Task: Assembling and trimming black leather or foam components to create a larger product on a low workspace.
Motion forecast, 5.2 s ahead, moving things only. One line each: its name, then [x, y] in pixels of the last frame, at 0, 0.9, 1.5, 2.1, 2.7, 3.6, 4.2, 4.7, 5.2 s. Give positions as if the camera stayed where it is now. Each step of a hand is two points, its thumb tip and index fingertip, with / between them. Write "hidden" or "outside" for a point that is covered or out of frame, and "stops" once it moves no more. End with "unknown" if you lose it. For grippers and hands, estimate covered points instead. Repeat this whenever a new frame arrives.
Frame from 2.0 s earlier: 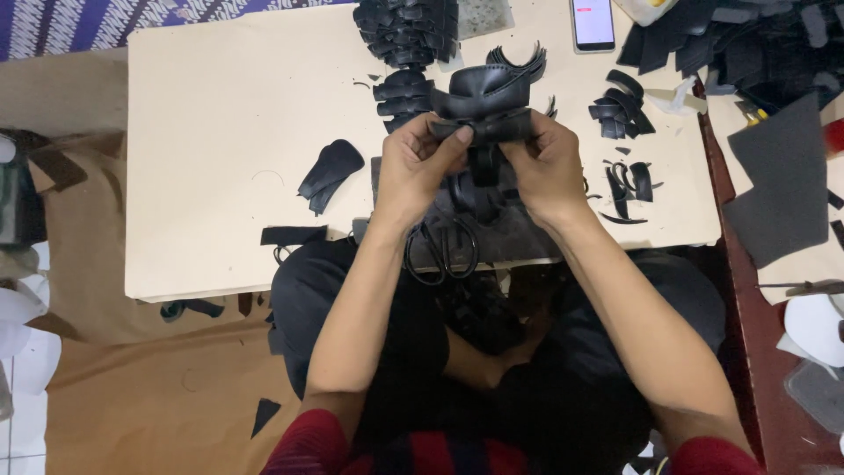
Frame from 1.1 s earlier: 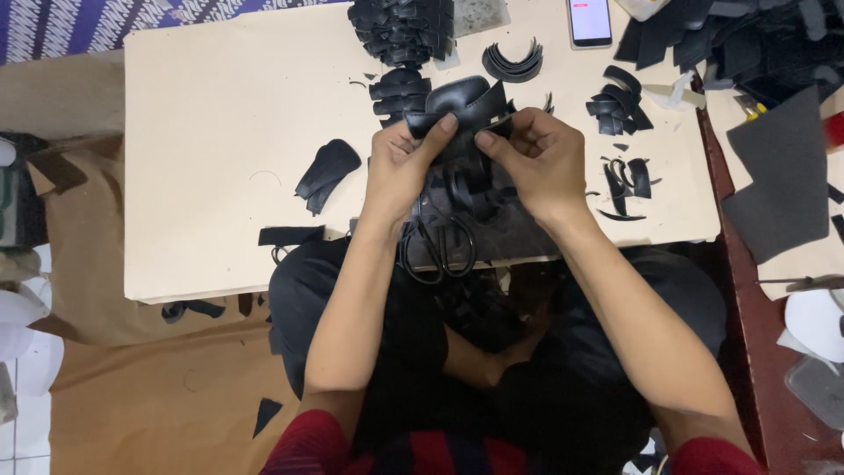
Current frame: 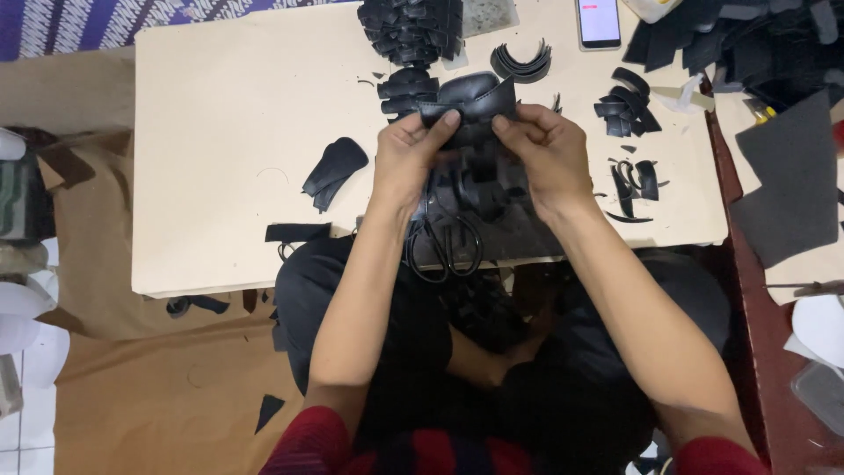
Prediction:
woven black leather sandal upper: [471, 108] [450, 128] [408, 98] [408, 87] [490, 107] [459, 71] [433, 88] [483, 102] [467, 102]
short black leather strip: hidden hidden hidden hidden hidden [669, 149] hidden hidden [501, 153]
left hand: [459, 114]/[456, 112] [421, 107]/[425, 114] [344, 108]/[337, 93] [354, 110]/[352, 99] [483, 141]/[487, 135] [456, 106]/[453, 98] [436, 115]/[433, 106] [475, 135]/[455, 143] [471, 139]/[474, 134]
right hand: [500, 120]/[509, 112] [448, 144]/[451, 123] [547, 88]/[537, 78] [392, 110]/[420, 112] [541, 151]/[538, 154] [676, 128]/[674, 123] unknown

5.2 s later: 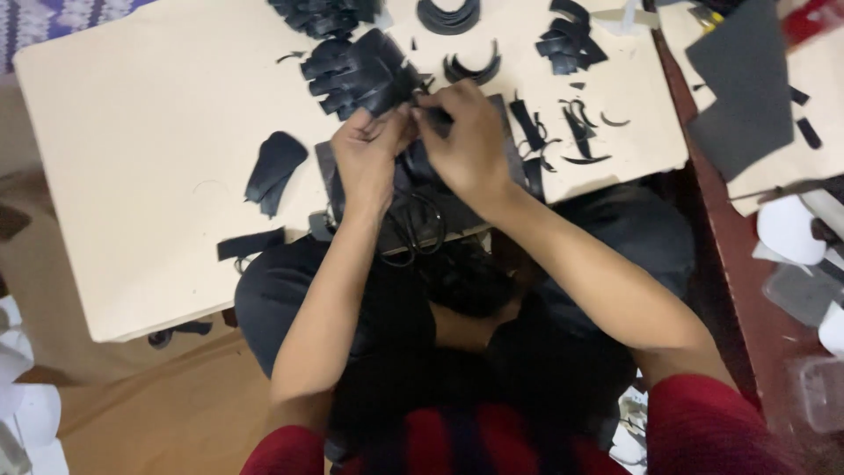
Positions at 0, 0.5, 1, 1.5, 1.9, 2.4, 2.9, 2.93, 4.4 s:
woven black leather sandal upper: [380, 74] [381, 84] [379, 78] [375, 73] [374, 74] [392, 71] [392, 67] [390, 66] [403, 55]
short black leather strip: [438, 119] [444, 118] [441, 91] [421, 103] [408, 111] [419, 120] [414, 116] [412, 115] [424, 111]
right hand: [416, 110]/[419, 103] [409, 112]/[407, 105] [440, 91]/[450, 82] [424, 104]/[422, 94] [418, 106]/[415, 105] [421, 105]/[419, 109] [412, 104]/[415, 106] [412, 105]/[414, 106] [425, 101]/[457, 87]

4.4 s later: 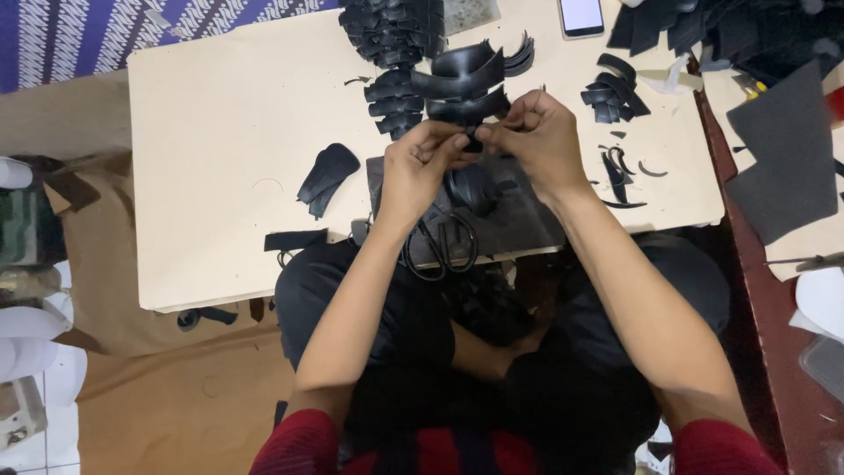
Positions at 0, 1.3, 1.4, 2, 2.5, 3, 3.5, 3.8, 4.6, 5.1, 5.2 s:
woven black leather sandal upper: [463, 86] [457, 83] [456, 83] [427, 102] [407, 94] [399, 92] stops
short black leather strip: [473, 136] [465, 121] [463, 120] [453, 133] [413, 122] [398, 123] stops
black leather tongue-shaped panel: hidden hidden hidden hidden [393, 189] [391, 176] [455, 140] [464, 146] [450, 138] [453, 142] [453, 151]
left hand: [464, 137]/[467, 127] [441, 124]/[432, 114] [442, 124]/[428, 111] [460, 127]/[446, 127] [308, 102]/[299, 92] [348, 107]/[347, 93] [443, 142]/[449, 153] [461, 142]/[463, 132] [447, 148]/[446, 135] [449, 154]/[448, 143] [442, 155]/[444, 144]
right hand: [474, 129]/[505, 121] [467, 122]/[469, 117] [467, 122]/[470, 118] [474, 110]/[464, 117] [425, 103]/[430, 115] [386, 175]/[403, 147] [478, 139]/[483, 136] [480, 128]/[478, 131] [460, 141]/[464, 139] [449, 152]/[461, 142] [453, 156]/[462, 154]

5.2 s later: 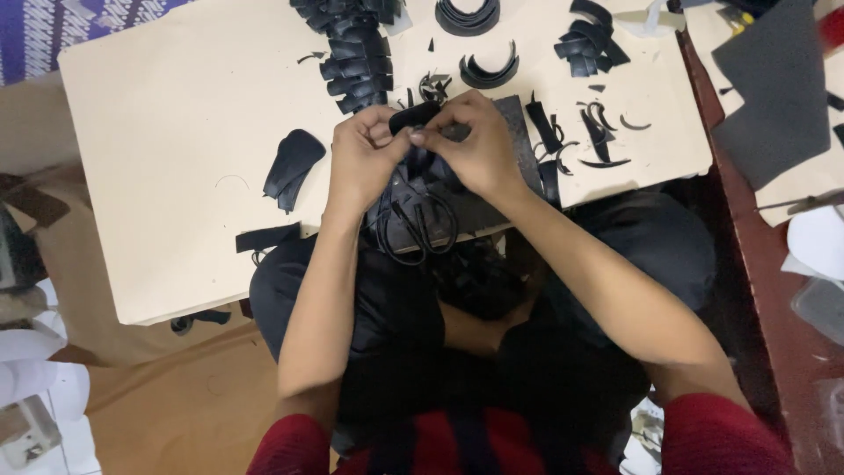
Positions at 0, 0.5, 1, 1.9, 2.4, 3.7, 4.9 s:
black leather tongue-shaped panel: [415, 128] [410, 131] [382, 116] [381, 114] [384, 117] [352, 95] [374, 112]
stack of curved black leather strips: [489, 71] [489, 71] [481, 73] [503, 41] [487, 68] [456, 90] [456, 90]
single curved black leather strap: hidden hidden hidden hidden hidden [452, 20] [423, 108]
left hand: [407, 132]/[408, 120] [400, 138]/[403, 117] [379, 113]/[377, 104] [377, 114]/[378, 109] [379, 116]/[381, 105] [354, 98]/[353, 86] [395, 120]/[387, 86]
right hand: [417, 133]/[427, 129] [407, 137]/[419, 133] [490, 92]/[492, 54] [508, 53]/[514, 48] [495, 74]/[529, 71] [462, 39]/[471, 27] [415, 111]/[419, 95]

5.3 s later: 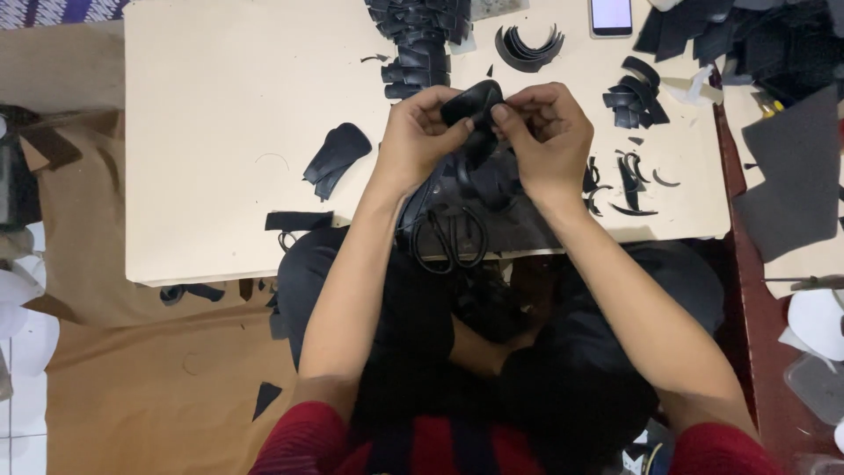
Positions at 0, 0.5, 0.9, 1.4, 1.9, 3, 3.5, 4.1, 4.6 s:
black leather tongue-shaped panel: [472, 116] [471, 115] [465, 111] [471, 121] [478, 141] [476, 147] [479, 146] [475, 132] [478, 139]
single curved black leather strap: [506, 119] [508, 112] [501, 138] [510, 132] [515, 136] [500, 125] [502, 134] [513, 126] [517, 136]
left hand: [474, 123]/[474, 108] [464, 112]/[462, 96] [468, 113]/[471, 110] [469, 118]/[472, 115] [481, 130]/[484, 128] [468, 140]/[478, 144] [480, 143]/[482, 137] [473, 125]/[479, 118] [478, 129]/[483, 117]
right hand: [498, 105]/[512, 103] [502, 114]/[512, 85] [478, 128]/[484, 103] [481, 127]/[481, 121] [485, 136]/[490, 130] [505, 134]/[511, 111] [491, 143]/[502, 135] [494, 131]/[500, 114] [499, 127]/[498, 125]

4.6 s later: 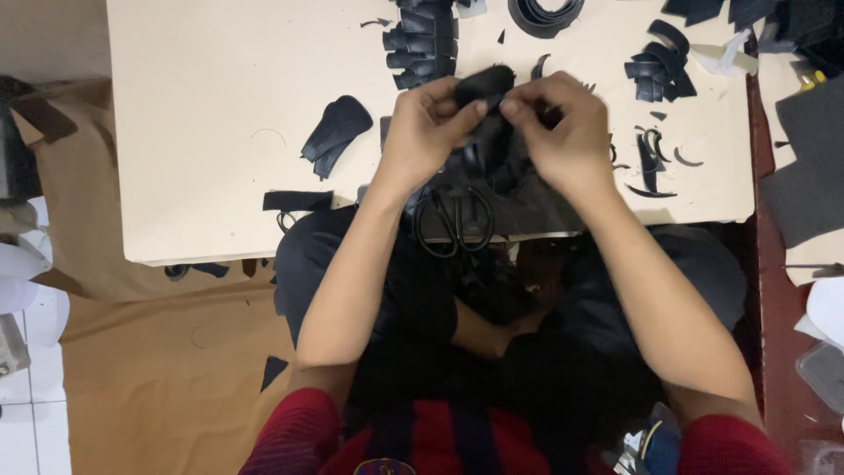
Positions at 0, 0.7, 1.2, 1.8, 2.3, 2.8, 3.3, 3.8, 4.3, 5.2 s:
black leather tongue-shaped panel: [485, 116] [424, 43] [418, 18] [445, 46] [462, 46] [468, 58] stops
single curved black leather strap: [530, 116] [457, 150] [457, 150] [457, 150] [457, 150] [457, 150] hidden hidden hidden hidden
large black scissors: [454, 215] [440, 220] [492, 192] [536, 197] [519, 196] [517, 199] [518, 204] [516, 209] [517, 210] [505, 219]
left hand: [486, 105]/[492, 91] [426, 75]/[431, 64] [395, 42]/[408, 34] [430, 78]/[426, 48] [445, 86]/[444, 57] [456, 89]/[445, 72] [454, 98]/[440, 88] [451, 105]/[436, 94] [451, 101]/[442, 90] [441, 100]/[431, 89]
right hand: [509, 102]/[508, 100] [425, 238]/[465, 197] [506, 215]/[505, 198] [552, 248]/[513, 222] [545, 247]/[503, 236] [539, 249]/[505, 252] [542, 258]/[498, 242] [510, 275]/[502, 242] [509, 277]/[512, 250] [502, 291]/[497, 246]

